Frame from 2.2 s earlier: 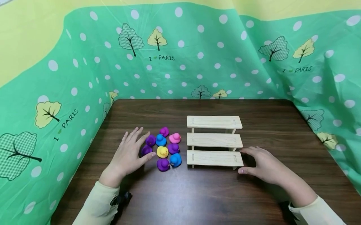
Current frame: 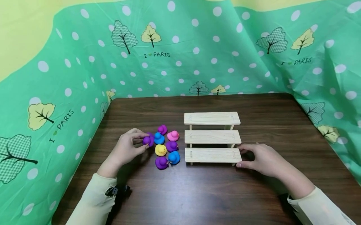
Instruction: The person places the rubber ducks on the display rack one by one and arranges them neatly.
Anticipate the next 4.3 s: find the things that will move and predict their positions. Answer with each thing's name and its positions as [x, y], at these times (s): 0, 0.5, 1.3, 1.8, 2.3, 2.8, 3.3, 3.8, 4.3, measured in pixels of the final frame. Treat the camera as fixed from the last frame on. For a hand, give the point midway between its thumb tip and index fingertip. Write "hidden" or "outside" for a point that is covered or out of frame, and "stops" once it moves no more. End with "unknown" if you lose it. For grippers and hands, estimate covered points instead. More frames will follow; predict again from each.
purple rubber duck: [148, 141] [160, 129] [195, 117] [213, 114] [229, 115] stops
left hand: [154, 143] [165, 130] [202, 117] [222, 115] [237, 115] [239, 116] [230, 114] [198, 113] [172, 120]

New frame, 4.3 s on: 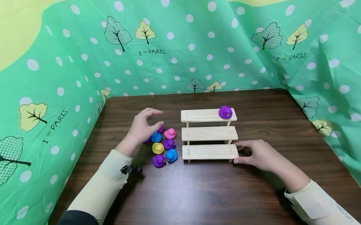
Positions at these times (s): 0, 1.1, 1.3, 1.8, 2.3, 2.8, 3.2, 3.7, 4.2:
purple rubber duck: [147, 140] [146, 138] [145, 137] [145, 137] [145, 135] [150, 127] [161, 120] [173, 115] [186, 112]
left hand: [168, 118] [151, 138] [151, 139] [151, 139] [150, 137] [155, 127] [166, 122] [179, 116] [192, 113]

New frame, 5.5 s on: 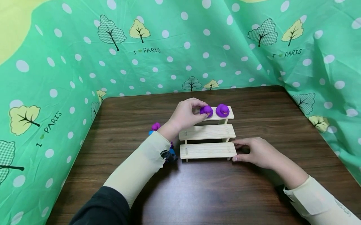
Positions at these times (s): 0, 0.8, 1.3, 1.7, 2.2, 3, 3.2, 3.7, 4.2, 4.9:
magenta rubber duck: [156, 127] [156, 127] [156, 127] [156, 127] [156, 127] [156, 127] [156, 127] [157, 125] [156, 122] [160, 115]
left hand: [214, 111] [211, 111] [191, 111] [171, 119] [158, 124] [162, 127] [162, 127] [162, 123] [162, 120] [166, 112]

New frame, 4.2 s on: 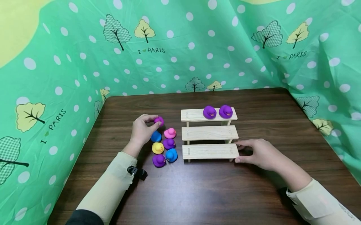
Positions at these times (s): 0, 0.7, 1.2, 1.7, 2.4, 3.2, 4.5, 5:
magenta rubber duck: [159, 121] [164, 115] [174, 112] [183, 111] [191, 112] stops
left hand: [165, 120] [170, 112] [179, 108] [190, 108] [199, 109] [199, 110] [174, 119] [163, 128]

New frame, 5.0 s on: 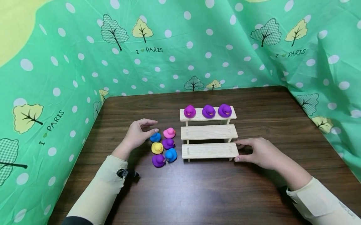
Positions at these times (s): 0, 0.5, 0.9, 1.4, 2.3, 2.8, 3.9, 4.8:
blue rubber duck: [156, 137] [156, 137] [154, 136] [154, 136] [153, 135] [154, 129] [191, 131] [216, 133]
left hand: [162, 127] [160, 135] [159, 135] [160, 137] [158, 136] [159, 130] [197, 132] [225, 133]

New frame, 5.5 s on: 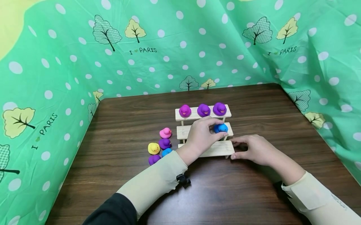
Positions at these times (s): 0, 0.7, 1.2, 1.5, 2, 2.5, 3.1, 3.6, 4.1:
left hand: [232, 129] [233, 129] [229, 129] [221, 130] [199, 132] [170, 122] [175, 129] stops

